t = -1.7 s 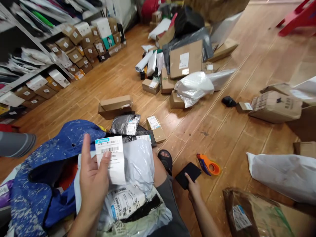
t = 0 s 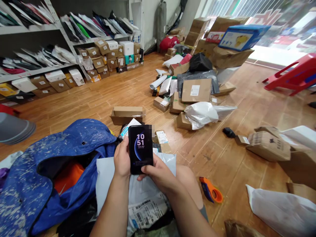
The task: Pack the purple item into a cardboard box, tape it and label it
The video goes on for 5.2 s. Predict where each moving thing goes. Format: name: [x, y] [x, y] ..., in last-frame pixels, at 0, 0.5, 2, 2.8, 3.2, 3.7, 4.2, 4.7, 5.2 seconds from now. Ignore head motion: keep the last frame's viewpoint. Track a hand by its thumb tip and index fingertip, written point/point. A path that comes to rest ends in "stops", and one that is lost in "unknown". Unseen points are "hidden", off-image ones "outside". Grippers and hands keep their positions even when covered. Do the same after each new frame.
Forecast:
white shipping label with blue logo: [129, 128] [136, 129] [132, 128] [133, 129] [136, 129] [134, 129] [131, 127] [132, 128] [134, 127]
black smartphone: [141, 149] [146, 153] [144, 150] [146, 151] stops
left hand: [126, 135]/[133, 135] [132, 137]/[138, 138] [130, 134]/[134, 134] [132, 135]/[137, 134] [134, 137]/[140, 138] [134, 136]/[139, 136] [130, 135]/[135, 134] [131, 135]/[136, 136] [133, 136]/[138, 138]
right hand: [139, 168]/[137, 157] [156, 146]/[136, 153] [146, 173]/[140, 157] [156, 145]/[137, 149] [155, 145]/[138, 156] [156, 144]/[136, 149] [145, 176]/[139, 161] [149, 152]/[137, 155] [151, 150]/[137, 153]

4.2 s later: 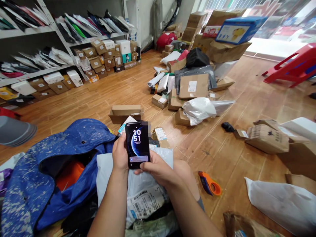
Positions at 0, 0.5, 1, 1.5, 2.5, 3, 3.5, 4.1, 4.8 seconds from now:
white shipping label with blue logo: [126, 124] [126, 124] [128, 124] [128, 124] [126, 126] [124, 128] [125, 129] [126, 132] [129, 131]
black smartphone: [138, 145] [139, 146] [139, 146] [139, 146] [142, 145] [143, 144] [142, 145] [147, 143] [150, 143]
left hand: [124, 131]/[130, 130] [126, 131]/[131, 132] [127, 131]/[133, 134] [127, 131]/[133, 133] [128, 131]/[134, 131] [128, 136]/[131, 134] [139, 138]/[133, 134] [130, 136]/[124, 129] [129, 133]/[111, 124]
right hand: [139, 168]/[134, 155] [143, 146]/[133, 150] [145, 145]/[132, 148] [144, 149]/[136, 149] [151, 144]/[137, 151] [156, 141]/[136, 144] [153, 144]/[138, 151] [160, 141]/[140, 142] [165, 140]/[143, 140]

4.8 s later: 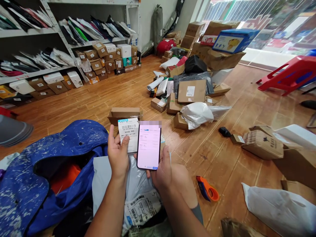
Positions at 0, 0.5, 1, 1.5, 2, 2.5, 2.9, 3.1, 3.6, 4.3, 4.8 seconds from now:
left hand: [129, 135]/[111, 125] [123, 134]/[116, 124] [126, 136]/[123, 128] [126, 139]/[122, 128] [126, 139]/[121, 128] [126, 139]/[122, 128] [126, 139]/[122, 129] [126, 140]/[124, 130] [126, 139]/[113, 124] [128, 139]/[116, 125] [139, 139]/[133, 131]
right hand: [165, 144]/[142, 143] [165, 143]/[143, 143] [165, 143]/[142, 143] [153, 146]/[142, 147] [150, 159]/[143, 149] [152, 154]/[141, 146] [152, 152]/[141, 145] [152, 152]/[141, 146] [153, 151]/[142, 147] [154, 150]/[142, 147] [150, 152]/[141, 152]

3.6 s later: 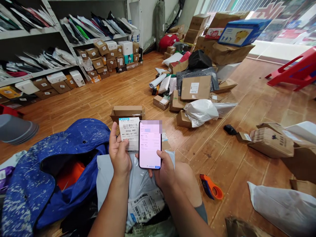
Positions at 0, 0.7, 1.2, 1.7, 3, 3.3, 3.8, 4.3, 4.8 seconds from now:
white shipping label with blue logo: [129, 133] [130, 134] [129, 135] [129, 133] [128, 134] [121, 132] [122, 132] [126, 130] [134, 133]
left hand: [128, 137]/[115, 123] [130, 138]/[118, 124] [141, 138]/[135, 130] [132, 137]/[132, 131] [129, 137]/[118, 125] [121, 134]/[113, 126] [121, 135]/[108, 126] [124, 136]/[119, 127] [131, 137]/[122, 125]
right hand: [156, 149]/[144, 146] [156, 148]/[145, 145] [153, 151]/[143, 150] [157, 146]/[142, 150] [162, 147]/[146, 143] [154, 162]/[144, 143] [152, 161]/[143, 142] [159, 148]/[145, 147] [155, 152]/[147, 148]

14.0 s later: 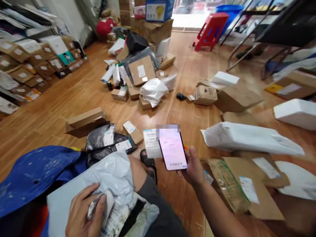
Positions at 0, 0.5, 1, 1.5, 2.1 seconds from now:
white shipping label with blue logo: [153, 143] [157, 155] [156, 156] [130, 180] hidden
black smartphone: [172, 147] [164, 156] [163, 158] [156, 168] [156, 168]
curled white barcode label: [99, 207] [95, 208] [90, 209] [85, 209] outside
right hand: [186, 145]/[164, 151] [164, 150]/[162, 153] [168, 150]/[167, 152] [85, 222]/[82, 192] [95, 220]/outside

